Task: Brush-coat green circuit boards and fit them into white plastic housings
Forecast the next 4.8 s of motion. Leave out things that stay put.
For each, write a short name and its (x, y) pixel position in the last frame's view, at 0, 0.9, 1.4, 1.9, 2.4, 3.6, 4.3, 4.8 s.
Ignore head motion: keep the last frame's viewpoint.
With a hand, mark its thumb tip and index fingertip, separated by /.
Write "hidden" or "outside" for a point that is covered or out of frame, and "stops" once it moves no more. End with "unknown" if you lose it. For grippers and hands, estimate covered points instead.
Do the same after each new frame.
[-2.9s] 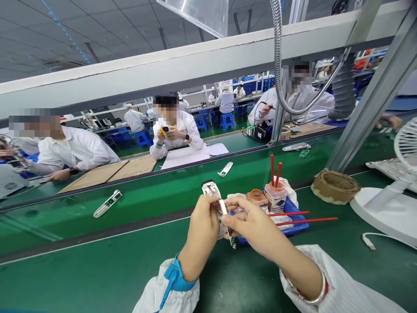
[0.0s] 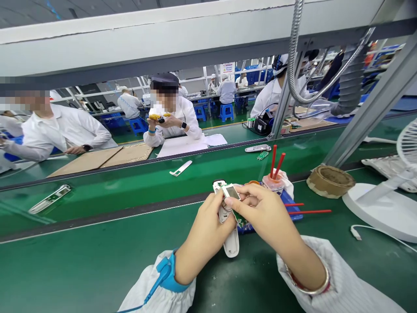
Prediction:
green circuit board with display: (233, 201) (220, 209) (230, 203) (225, 208) (227, 209) (232, 208) (226, 209) (217, 205)
left hand: (230, 212)/(236, 190) (220, 204)/(233, 208) (230, 207)/(219, 175) (218, 194)/(210, 174) (226, 200)/(224, 189) (227, 198)/(227, 191) (229, 197)/(226, 192) (220, 191)/(216, 191)
right hand: (228, 199)/(227, 193) (219, 204)/(227, 203) (229, 197)/(230, 190) (226, 207)/(233, 200) (226, 208)/(233, 200) (224, 212)/(237, 209) (222, 213)/(228, 194) (217, 206)/(213, 199)

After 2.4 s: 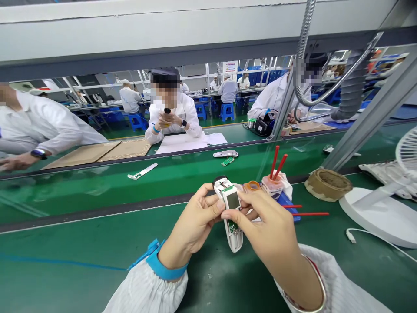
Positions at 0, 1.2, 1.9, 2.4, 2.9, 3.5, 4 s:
white plastic housing: (230, 217) (234, 217) (230, 221) (222, 218) (222, 217) (198, 163) (197, 164)
green circuit board with display: (232, 208) (236, 207) (230, 208) (220, 204) (218, 201) (199, 159) hidden
left hand: (227, 199)/(225, 188) (228, 198)/(228, 190) (229, 196)/(227, 191) (220, 189)/(216, 189) (223, 193)/(216, 191) (204, 154)/(201, 152) (199, 162)/(196, 160)
right hand: (227, 207)/(234, 200) (224, 211)/(237, 209) (221, 212)/(228, 193) (217, 205)/(213, 197) (217, 206)/(215, 200) unknown

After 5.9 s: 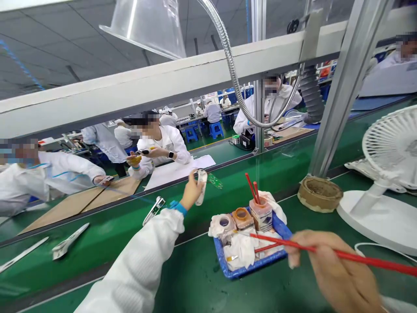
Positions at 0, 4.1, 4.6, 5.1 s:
white plastic housing: (201, 187) hidden hidden outside
green circuit board with display: (215, 182) hidden hidden outside
red-handled brush: (332, 253) outside outside outside
right hand: (319, 249)/(300, 246) (257, 262)/(259, 276) (261, 265)/(263, 286) outside

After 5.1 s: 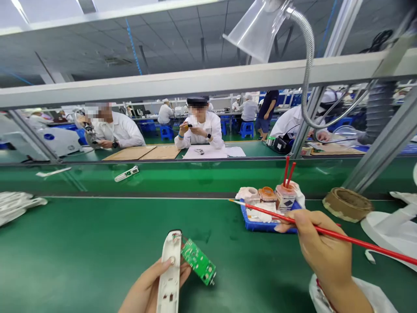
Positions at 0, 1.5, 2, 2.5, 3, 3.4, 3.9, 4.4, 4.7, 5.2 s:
white plastic housing: (169, 274) (190, 277) (189, 267) (210, 250) (233, 211) (234, 199) (235, 201) (240, 210) (244, 213) (247, 211)
green circuit board with display: (199, 262) (217, 254) (216, 256) (239, 250) (253, 219) (243, 211) (243, 206) (247, 203) stops
red-handled brush: (323, 230) (297, 264) (275, 213) (284, 211) stops
left hand: (178, 262)/(182, 253) (193, 254)/(197, 245) (198, 244)/(201, 244) (220, 232)/(212, 212) (237, 201)/(243, 186) (232, 198)/(242, 190) (233, 197)/(244, 190) (237, 203)/(254, 195) (240, 202)/(256, 196) (240, 196)/(230, 181)
right hand: (294, 218)/(284, 227) (265, 252)/(259, 262) (281, 210)/(280, 211) (267, 217)/(256, 218) (253, 211)/(246, 212) (238, 212)/(240, 205) (240, 208)/(241, 204) (244, 204)/(246, 203) (245, 202)/(248, 199) (246, 204)/(252, 205)

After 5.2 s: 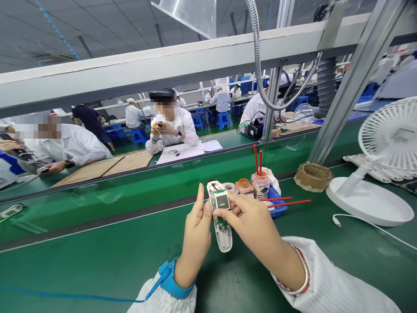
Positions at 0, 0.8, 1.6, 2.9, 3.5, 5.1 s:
white plastic housing: (220, 217) (215, 220) (211, 220) (215, 223) (215, 219) (204, 170)
green circuit board with display: (222, 208) (214, 209) (207, 210) (211, 210) (211, 206) (205, 167)
left hand: (209, 203)/(199, 185) (222, 203)/(207, 191) (208, 194)/(199, 189) (212, 201)/(200, 194) (214, 201)/(200, 190) (198, 160)/(195, 160)
right hand: (217, 210)/(224, 209) (218, 211)/(220, 211) (216, 225)/(213, 222) (208, 213)/(207, 214) (208, 213)/(207, 212) (265, 207)/(253, 208)

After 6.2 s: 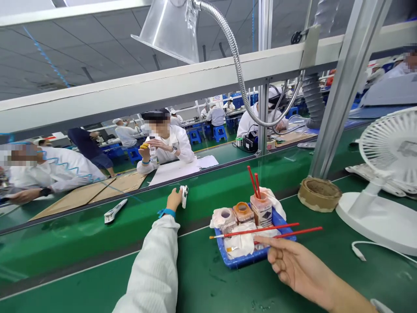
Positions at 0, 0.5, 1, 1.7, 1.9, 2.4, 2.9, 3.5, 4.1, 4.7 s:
white plastic housing: (184, 197) (177, 210) (200, 269) (208, 272) (211, 270) (207, 277) (202, 270) (201, 279) (204, 279) (208, 279)
green circuit board with display: (185, 192) (177, 201) (206, 249) (213, 249) (220, 241) (212, 243) (217, 246) (211, 260) stops
left hand: (184, 188)/(181, 186) (175, 193)/(182, 192) (199, 229)/(205, 217) (208, 227)/(219, 223) (210, 230)/(219, 221) (207, 226)/(219, 228) (208, 225)/(212, 224) (204, 231)/(202, 215) (199, 228)/(198, 212) (192, 224)/(202, 218)
right hand: (266, 241)/(257, 238) (237, 259)/(233, 263) (208, 257)/(199, 224) (213, 243)/(203, 227) (216, 235)/(211, 219) (210, 234)/(218, 219) (213, 228)/(214, 223) (206, 238)/(207, 229) (207, 261)/(194, 232) (210, 256)/(193, 234)

